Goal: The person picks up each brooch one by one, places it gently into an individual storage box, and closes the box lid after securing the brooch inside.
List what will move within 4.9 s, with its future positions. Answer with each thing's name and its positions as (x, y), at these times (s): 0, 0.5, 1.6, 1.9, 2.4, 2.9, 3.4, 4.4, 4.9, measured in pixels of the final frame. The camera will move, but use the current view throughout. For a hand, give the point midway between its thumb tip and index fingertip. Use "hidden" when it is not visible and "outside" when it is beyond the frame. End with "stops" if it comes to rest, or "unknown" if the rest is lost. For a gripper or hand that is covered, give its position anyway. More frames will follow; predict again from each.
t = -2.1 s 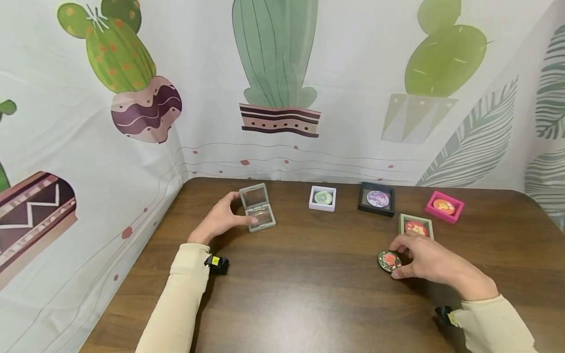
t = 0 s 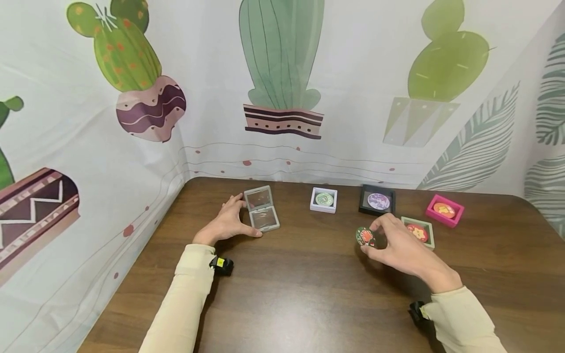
round green brooch with orange flower: (365, 236) (354, 232) (333, 222) (325, 220) (311, 218) (297, 217) (287, 218) (284, 223) (284, 226)
grey hinged display box: (262, 210) (265, 212) (279, 219) stops
left hand: (249, 222) (252, 224) (266, 230) (267, 230) unknown
right hand: (360, 239) (349, 234) (329, 224) (321, 223) (307, 220) (294, 220) (282, 221) (280, 227) (279, 228)

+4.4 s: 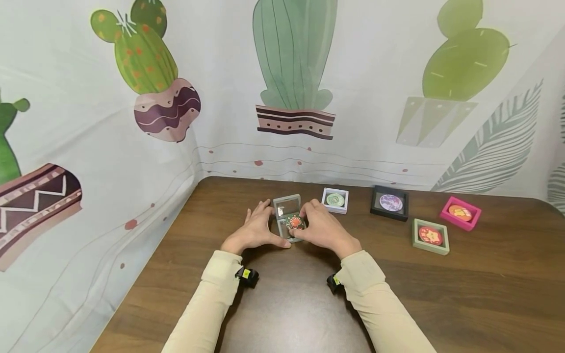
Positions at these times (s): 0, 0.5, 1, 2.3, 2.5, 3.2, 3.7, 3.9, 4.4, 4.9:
right hand: (290, 226) (290, 227) (289, 227) (293, 210) (293, 212) (293, 218) (294, 222) stops

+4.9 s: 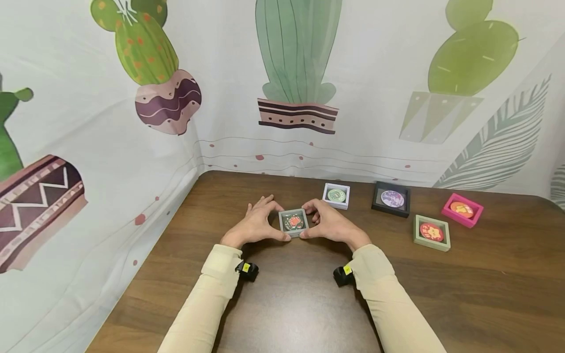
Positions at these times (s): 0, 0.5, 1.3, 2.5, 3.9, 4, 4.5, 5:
round green brooch with orange flower: (294, 222) (294, 222) (294, 222) (319, 225) (362, 226) (363, 226) (363, 226) hidden
grey hinged display box: (294, 223) (294, 222) (294, 223) (319, 226) (362, 227) (363, 227) (363, 227) hidden
left hand: (280, 226) (280, 226) (281, 226) (303, 225) (345, 223) stops
right hand: (296, 221) (296, 221) (294, 220) (317, 224) (361, 225) stops

